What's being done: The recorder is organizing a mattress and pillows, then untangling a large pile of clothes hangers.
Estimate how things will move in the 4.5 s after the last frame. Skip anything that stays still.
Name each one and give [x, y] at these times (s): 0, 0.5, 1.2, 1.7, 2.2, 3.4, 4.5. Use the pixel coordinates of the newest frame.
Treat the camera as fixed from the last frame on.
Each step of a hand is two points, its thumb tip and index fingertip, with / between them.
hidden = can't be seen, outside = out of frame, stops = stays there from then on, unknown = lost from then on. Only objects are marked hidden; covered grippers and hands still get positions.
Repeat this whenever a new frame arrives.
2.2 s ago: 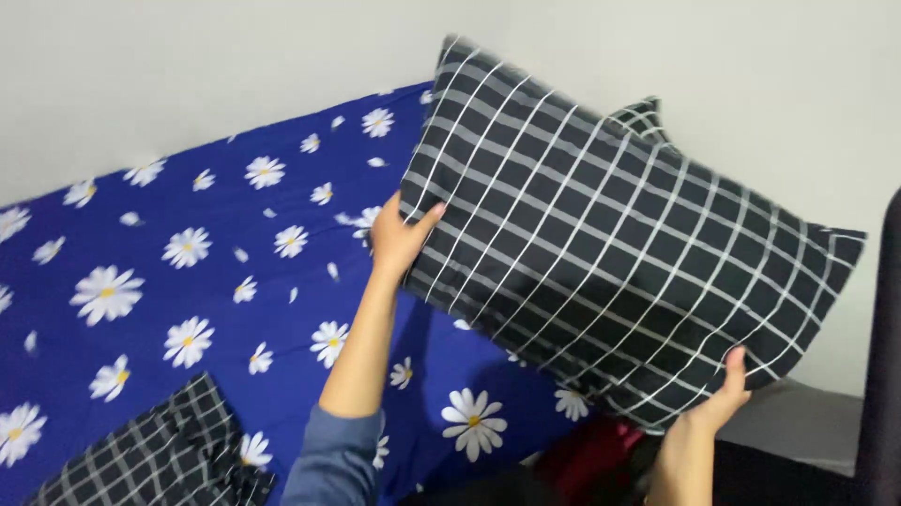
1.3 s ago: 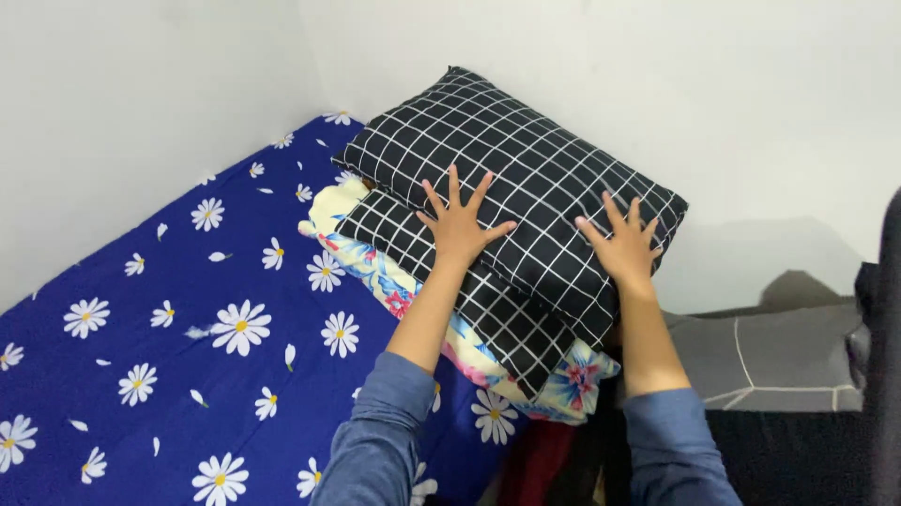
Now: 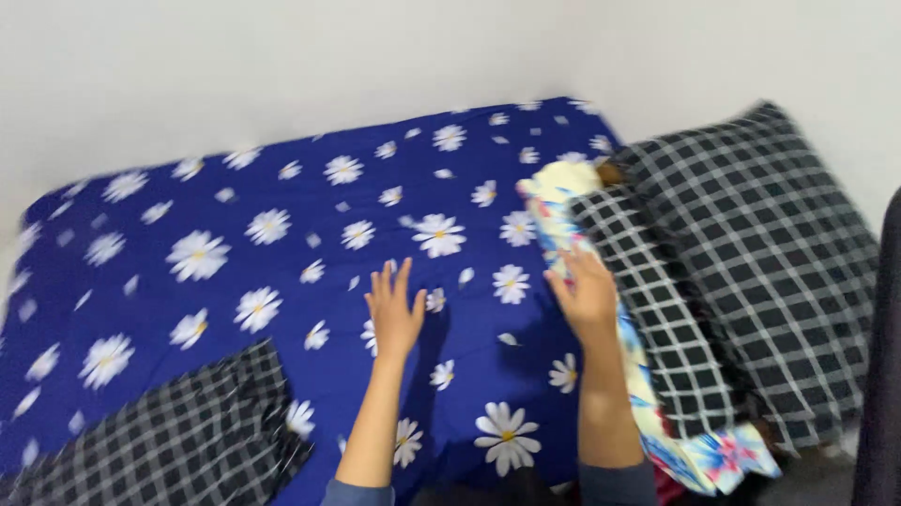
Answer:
black checked pillow: [166, 439] [166, 439] [126, 482] [340, 388] [374, 385] [563, 314] outside
left hand: [423, 293]/[406, 260] [235, 440]/[183, 437] [217, 421]/[202, 400] [404, 358]/[406, 337] [299, 419]/[247, 452] [412, 258]/[413, 253] [756, 191]/[819, 174]
right hand: [547, 274]/[561, 250] [309, 360]/[308, 335] [334, 349]/[341, 353] [443, 317]/[442, 305] [448, 364]/[475, 343] [695, 347]/[739, 328] outside

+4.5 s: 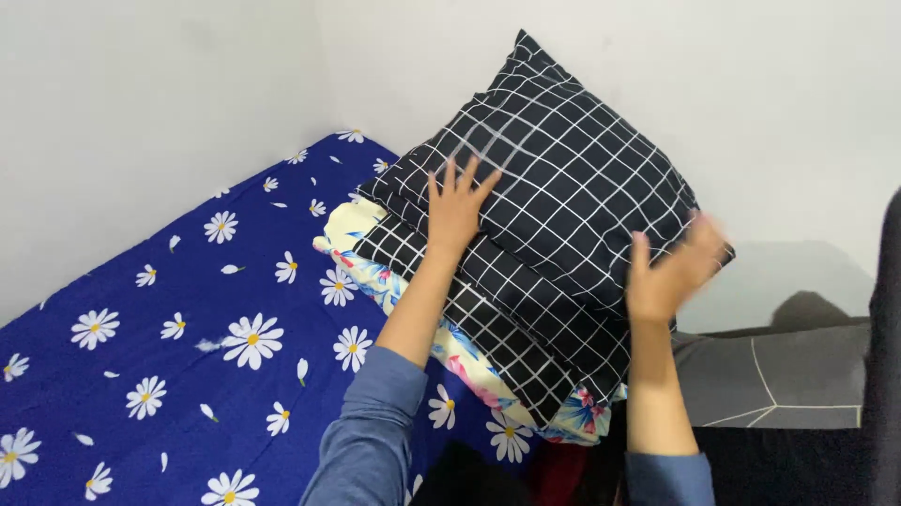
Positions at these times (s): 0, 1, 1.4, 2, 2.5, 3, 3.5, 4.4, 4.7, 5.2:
black checked pillow: [563, 183] [508, 219] [508, 219] hidden hidden hidden hidden hidden hidden hidden
left hand: [469, 200]/[500, 169] outside outside outside outside outside outside outside outside outside
right hand: [635, 229]/[693, 213] [420, 461]/[419, 438] outside outside outside outside outside unknown

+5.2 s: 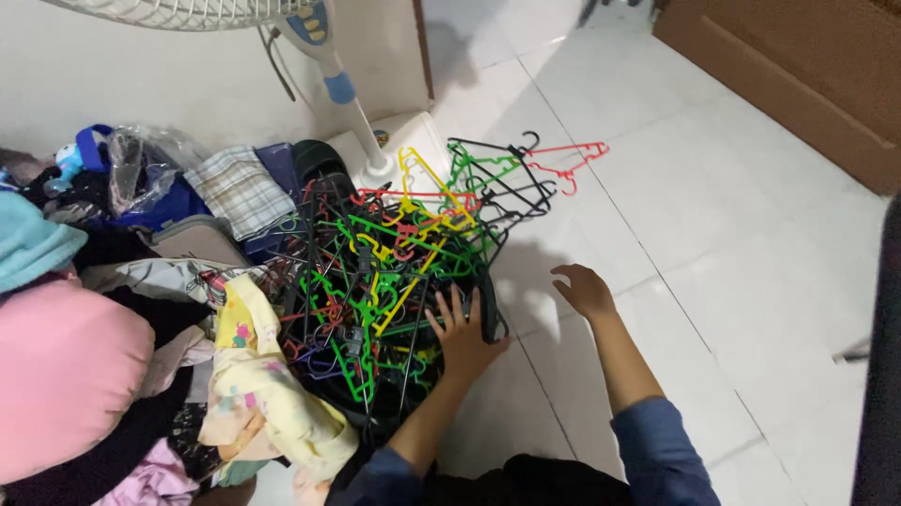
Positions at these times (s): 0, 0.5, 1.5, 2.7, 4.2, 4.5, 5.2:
black basin full of hangers: [387, 309] [403, 308] [408, 317] [468, 322] [532, 322] stops
red plastic hanger: hidden hidden hidden [338, 247] [351, 249] [501, 269] [502, 315]
left hand: [509, 339]/[477, 287] [497, 335]/[488, 314] [483, 381]/[463, 340] [403, 270]/[367, 263] [363, 268]/[363, 270] [489, 304]/[489, 292] [385, 276]/[378, 255]
right hand: [553, 282]/[552, 272] [505, 274]/[499, 251] [536, 255]/[531, 256] [565, 270]/[553, 258] [548, 318]/[542, 304] [595, 230]/[596, 222] [530, 306]/[522, 266]

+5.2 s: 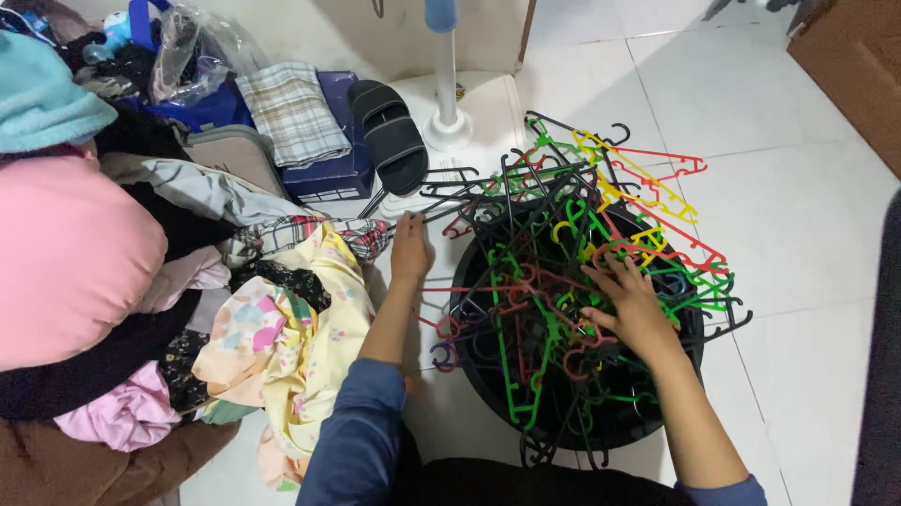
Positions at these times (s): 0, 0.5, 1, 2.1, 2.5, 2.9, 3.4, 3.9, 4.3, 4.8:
bunch of black hangers: [422, 205] [426, 209] [427, 242] [348, 280] [384, 229] [343, 211] [325, 218] [374, 200] [323, 198] [382, 187]
black plastic hanger: hidden hidden hidden [476, 198] [476, 173] [462, 169] [449, 176] [457, 174] [460, 182] [543, 131]
left hand: [422, 239]/[420, 215] [418, 248]/[405, 217] [437, 274]/[425, 275] [387, 264]/[379, 257] [381, 223]/[373, 221] [379, 226]/[365, 223] [382, 240]/[376, 237] [408, 225]/[406, 226] [361, 216]/[362, 217] [429, 235]/[426, 230]
right hand: [583, 313]/[586, 266] [586, 323]/[587, 268] [601, 329]/[600, 277] [587, 335]/[586, 291] [567, 315]/[568, 274] [568, 282]/[566, 269] [416, 232]/[419, 197] [436, 215]/[444, 207] [438, 220]/[449, 212] [564, 161]/[555, 148]

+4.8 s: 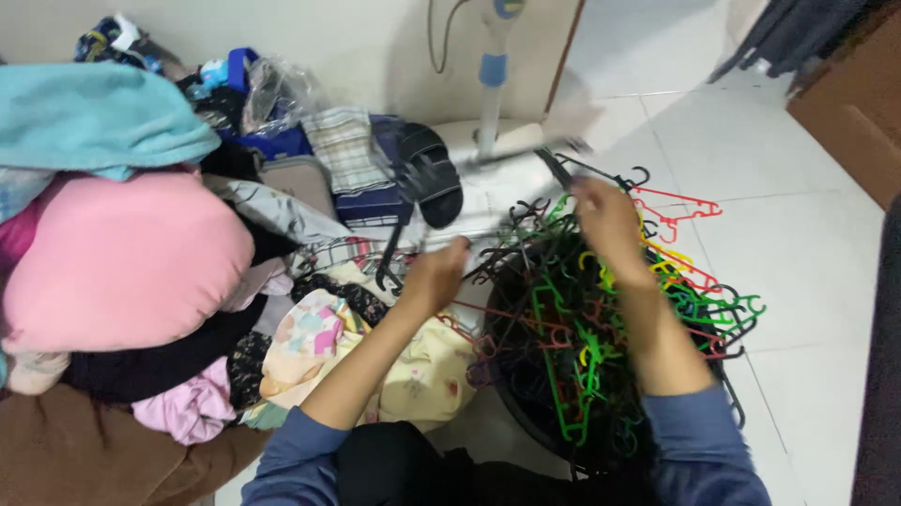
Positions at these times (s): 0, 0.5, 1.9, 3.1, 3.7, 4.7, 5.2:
bunch of black hangers: [429, 204] [614, 287] [580, 308] hidden hidden hidden hidden
bunch of red and black hangers: hidden hidden [492, 259] [446, 235] [448, 244] [442, 225] [440, 234]
left hand: [460, 250]/[457, 246] [586, 340]/[593, 334] [458, 285]/[455, 291] [403, 262]/[401, 252] [440, 280]/[431, 276] [436, 274]/[410, 251] [452, 287]/[439, 283]
right hand: [578, 191]/[570, 180] [741, 281]/[733, 272] [596, 333]/[615, 276] [485, 238]/[481, 238] [478, 246]/[467, 242] [511, 238]/[518, 238] [506, 247]/[506, 236]

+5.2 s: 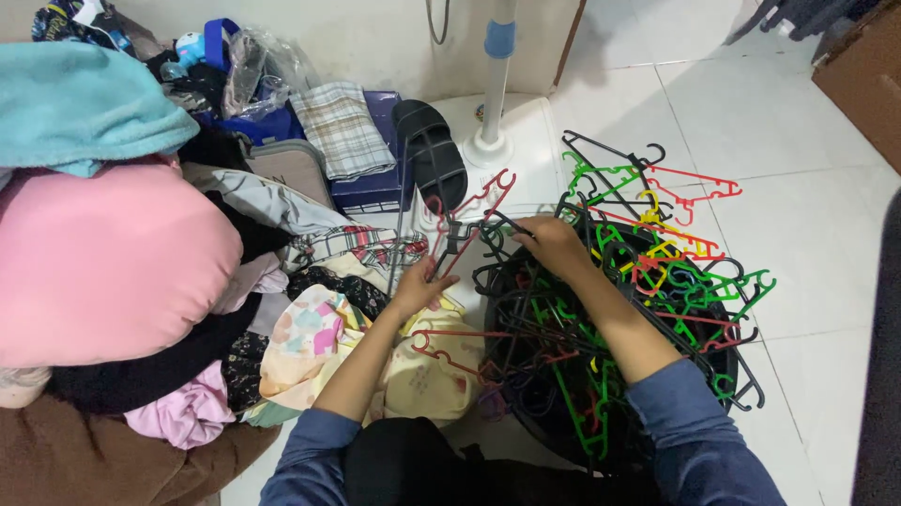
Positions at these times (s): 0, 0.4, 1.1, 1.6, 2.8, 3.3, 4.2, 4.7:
bunch of red and black hangers: [443, 225] [443, 230] [433, 226] [428, 223] [426, 210] [404, 204] [621, 355] [619, 355]
left hand: [457, 280]/[443, 275] [448, 288]/[437, 280] [435, 279]/[419, 274] [432, 281]/[413, 276] [443, 269]/[423, 268] [423, 270]/[407, 256] [577, 351]/[602, 313] [413, 263]/[419, 264]
right hand: [513, 239]/[514, 226] [516, 237]/[514, 227] [515, 232]/[509, 217] [489, 233]/[479, 216] [489, 246]/[500, 225] [484, 249]/[495, 214] [611, 354]/[620, 295] [772, 343]/[787, 355]

